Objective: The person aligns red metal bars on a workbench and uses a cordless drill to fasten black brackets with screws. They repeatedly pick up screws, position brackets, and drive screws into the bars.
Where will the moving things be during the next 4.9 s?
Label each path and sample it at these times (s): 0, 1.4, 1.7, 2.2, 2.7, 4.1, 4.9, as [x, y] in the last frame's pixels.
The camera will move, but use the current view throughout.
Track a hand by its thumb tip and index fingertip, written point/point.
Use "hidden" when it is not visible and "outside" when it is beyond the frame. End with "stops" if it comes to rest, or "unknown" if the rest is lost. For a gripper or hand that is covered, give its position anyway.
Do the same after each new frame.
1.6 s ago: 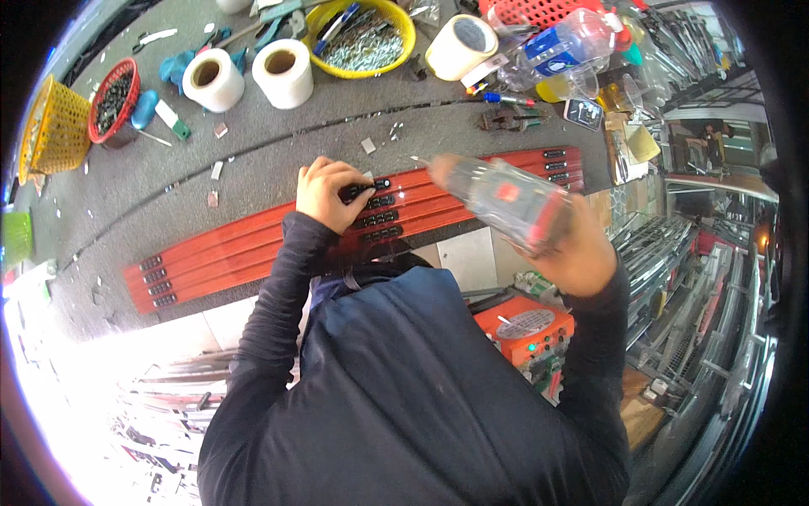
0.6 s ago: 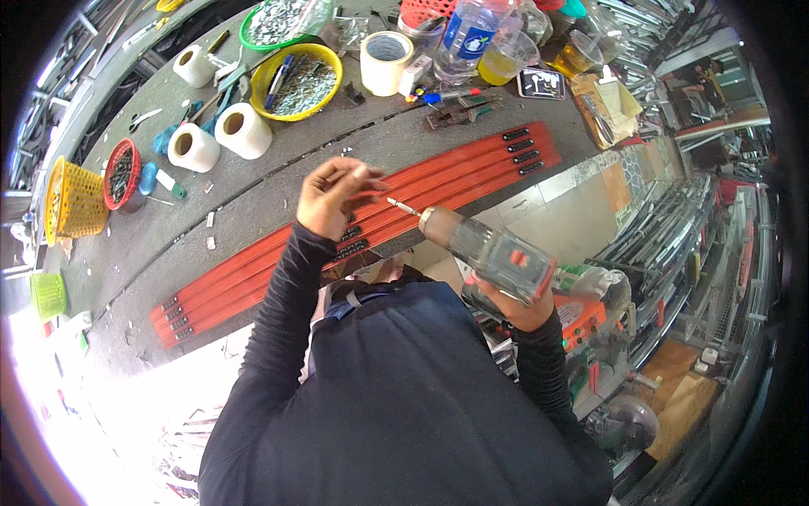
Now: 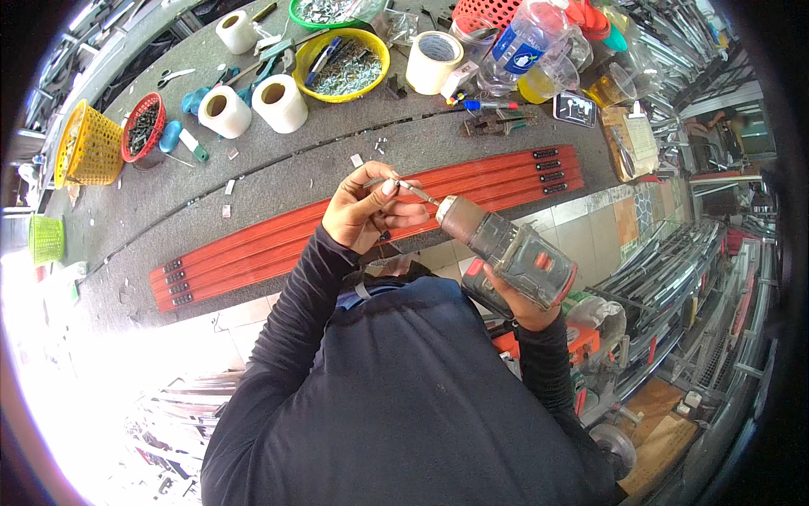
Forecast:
grey and red cordless drill: [512, 250] [460, 239] [455, 236] [440, 230] [399, 224] [520, 294] [507, 281]
small silver screw: [401, 183] [379, 205] [377, 206] [373, 205] hidden hidden hidden
left hand: [384, 185]/[390, 175] [371, 216]/[368, 207] [371, 216]/[368, 207] [369, 217]/[368, 207] [367, 217]/[366, 207] [364, 155]/[361, 146] [364, 150]/[363, 143]
right hand: [479, 276]/[491, 255] [457, 264]/[461, 249] [451, 269]/[462, 245] [447, 257]/[449, 233] [431, 240]/[431, 218] [509, 306]/[514, 307] [498, 301]/[505, 294]

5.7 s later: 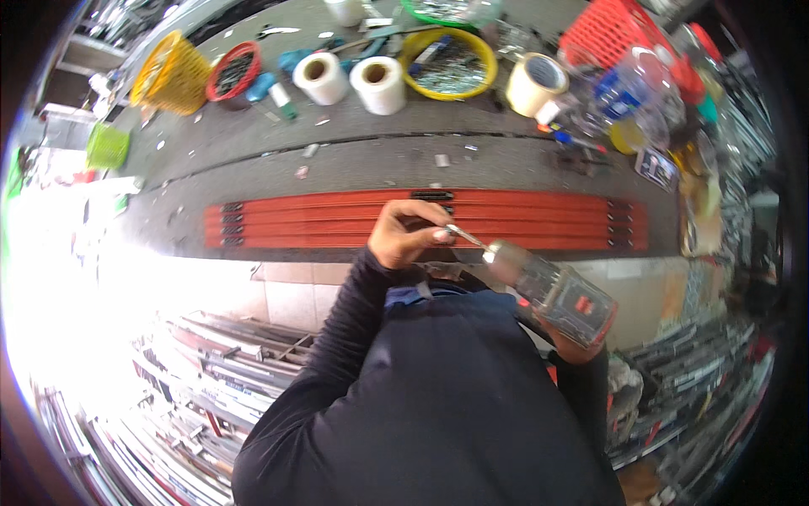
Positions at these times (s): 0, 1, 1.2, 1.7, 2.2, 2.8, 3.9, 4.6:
grey and red cordless drill: [559, 295] [538, 288] [515, 294] [516, 309] [527, 307] [520, 285] [507, 273] [480, 264]
small silver screw: [450, 228] [428, 245] [426, 249] [433, 263] [443, 236] [456, 227] [451, 225] hidden
left hand: [443, 237]/[446, 225] [420, 248]/[425, 244] [421, 247]/[425, 247] [426, 263]/[430, 258] [426, 223]/[423, 198] [434, 234]/[436, 222] stops
right hand: [541, 314]/[552, 307] [530, 320]/[540, 283] [513, 320]/[512, 289] [512, 331]/[517, 308] [514, 327]/[521, 305] [500, 310]/[523, 291] [510, 301]/[516, 280] [505, 281]/[509, 258]

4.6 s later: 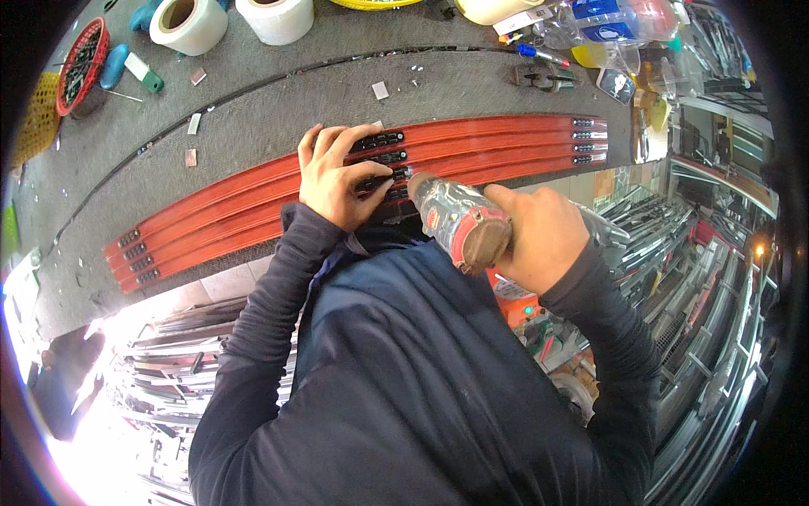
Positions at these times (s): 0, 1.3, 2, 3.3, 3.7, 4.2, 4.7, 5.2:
grey and red cordless drill: [459, 220] [524, 234] [541, 180] [523, 224] [508, 236] [500, 245] [491, 244] [473, 242]
small silver screw: hidden hidden [444, 144] [423, 162] [414, 173] [413, 189] [413, 191] hidden
left hand: [382, 186]/[386, 171] [391, 86]/[396, 80] [421, 151]/[428, 137] [372, 185]/[369, 166] [386, 199]/[387, 190] stops
right hand: [493, 238]/[493, 209] [511, 266]/[531, 236] [521, 202]/[518, 191] [502, 250]/[508, 233] [495, 262]/[502, 240] [488, 270]/[494, 250] [492, 274]/[495, 248] [491, 276]/[490, 235]

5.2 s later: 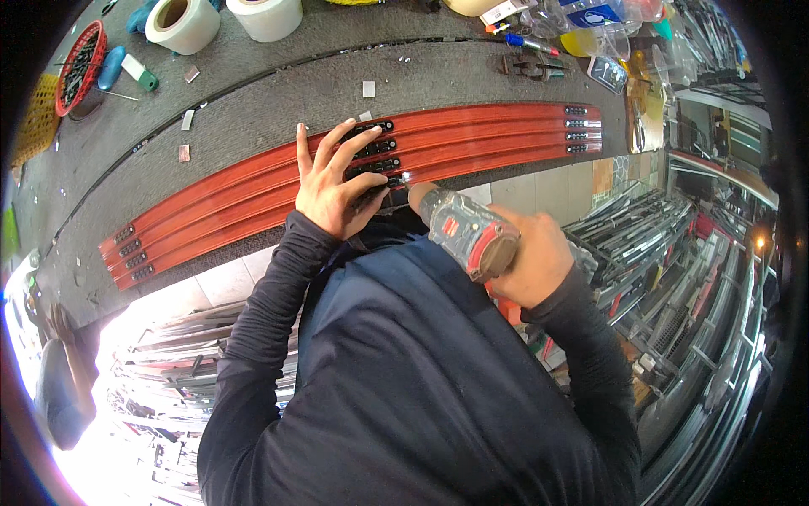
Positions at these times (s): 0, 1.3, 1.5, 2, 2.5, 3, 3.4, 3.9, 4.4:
grey and red cordless drill: [465, 230] [521, 226] [521, 234] [532, 200] [524, 174] [521, 207] [528, 195] [500, 191] [466, 147]
small silver screw: hidden hidden hidden hidden [434, 152] [410, 171] [425, 174] [379, 159] hidden
left hand: [380, 192]/[382, 180] [379, 189]/[379, 155] [367, 145]/[366, 111] [388, 58]/[386, 55] [422, 164]/[422, 155] [391, 180]/[396, 170] [410, 178]/[413, 170] [388, 208]/[354, 163] [398, 190]/[366, 119]
right hand: [485, 264]/[483, 223] [499, 258]/[517, 235] [499, 257]/[511, 242] [517, 223]/[533, 201] [501, 205]/[507, 185] [503, 236]/[505, 222] [511, 221]/[518, 203] [486, 227]/[493, 202] [461, 186]/[457, 158]

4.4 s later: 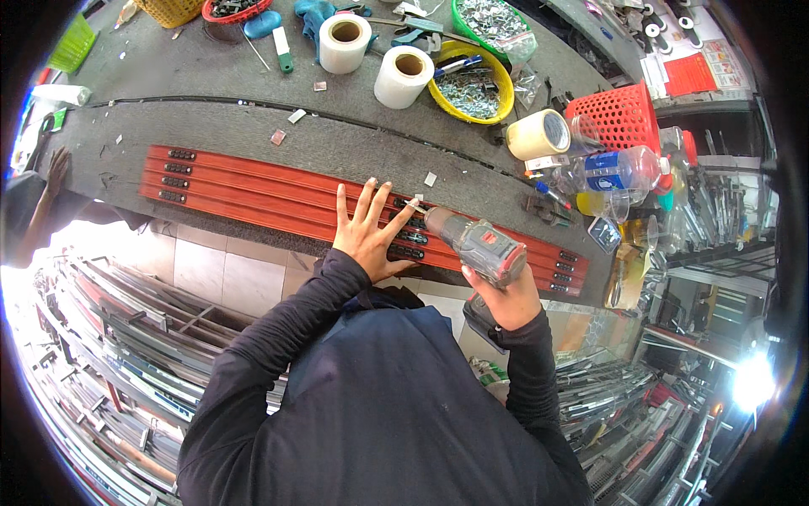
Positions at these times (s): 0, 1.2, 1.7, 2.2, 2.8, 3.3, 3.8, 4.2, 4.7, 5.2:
grey and red cordless drill: [482, 247] [441, 229] [480, 244] [512, 323] [522, 325] [521, 320] [491, 302] [468, 267] [463, 258] [451, 250]
small silver screw: hidden hidden hidden hidden [482, 200] [467, 227] [421, 229] [401, 220] hidden hidden
left hand: [411, 265]/[417, 200] [409, 267]/[401, 224] [411, 268]/[414, 206] [440, 188]/[444, 166] [472, 197]/[478, 194] [453, 223]/[462, 222] [405, 251]/[401, 218] [410, 264]/[413, 215] [410, 265]/[414, 217] [403, 266]/[412, 224]
right hand: [467, 272]/[472, 252] [465, 250]/[459, 220] [487, 274]/[494, 237] [490, 336]/[506, 325] [491, 332]/[510, 325] [498, 328]/[513, 310] [473, 322]/[483, 302] [455, 297]/[463, 277] [453, 285]/[460, 269] [463, 278]/[459, 254]

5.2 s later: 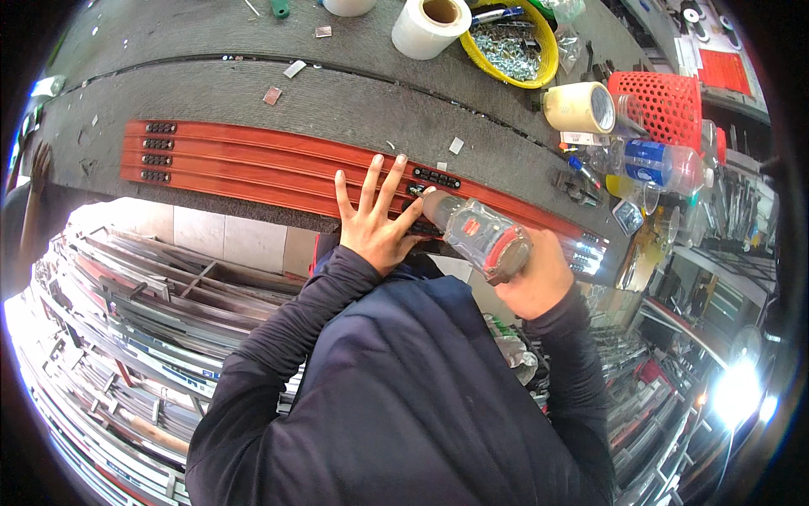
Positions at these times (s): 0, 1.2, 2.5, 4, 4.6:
grey and red cordless drill: [478, 235] [493, 323] [487, 308] [519, 310] [497, 310]
left hand: [418, 237]/[431, 193] [412, 196]/[425, 153] [480, 123]/[477, 115] [496, 80]/[490, 67] [465, 37]/[462, 29]
right hand: [489, 269]/[486, 240] [487, 348]/[496, 326] [475, 329]/[484, 310] [501, 319]/[514, 311] [484, 330]/[496, 312]

